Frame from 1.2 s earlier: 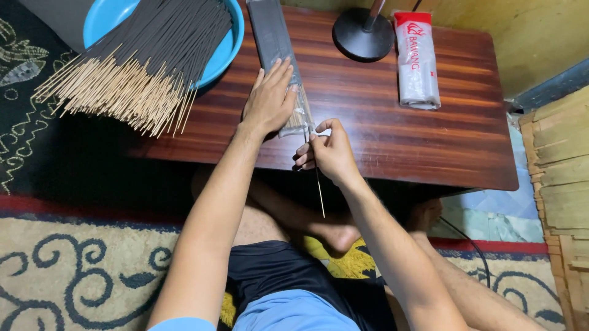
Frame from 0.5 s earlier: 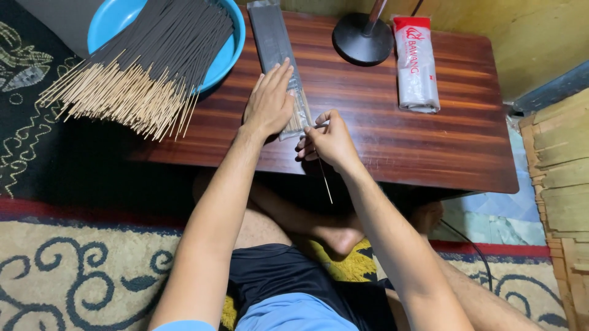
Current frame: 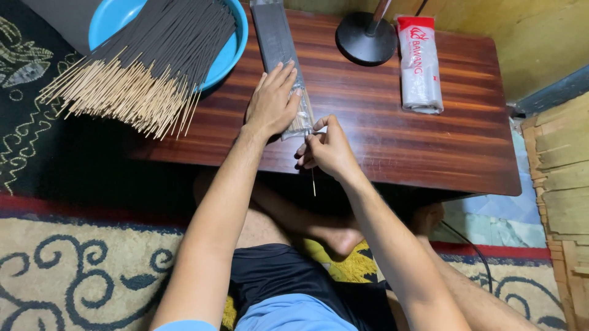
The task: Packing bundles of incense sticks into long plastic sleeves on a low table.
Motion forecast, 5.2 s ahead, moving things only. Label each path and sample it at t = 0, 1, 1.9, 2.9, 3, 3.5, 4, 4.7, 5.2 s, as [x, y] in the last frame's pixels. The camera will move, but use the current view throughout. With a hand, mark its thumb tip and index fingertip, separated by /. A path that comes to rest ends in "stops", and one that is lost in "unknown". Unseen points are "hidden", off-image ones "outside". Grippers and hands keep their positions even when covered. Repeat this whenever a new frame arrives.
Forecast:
single incense stick: [308, 144] [299, 171] [312, 143] hidden hidden hidden hidden hidden hidden
left hand: [297, 93]/[294, 71] [292, 88]/[292, 70] [298, 90]/[295, 71] [298, 96]/[296, 77] [299, 96]/[297, 77] [296, 88]/[295, 69] [295, 87]/[294, 69] [305, 79]/[291, 51] [304, 79]/[292, 50]
right hand: [310, 136]/[317, 129] [301, 160]/[306, 155] [312, 145]/[321, 136] [311, 131]/[317, 127] [311, 131]/[317, 126] [311, 128]/[319, 121] [314, 134]/[318, 116] [311, 138]/[317, 115] [311, 133]/[319, 117]

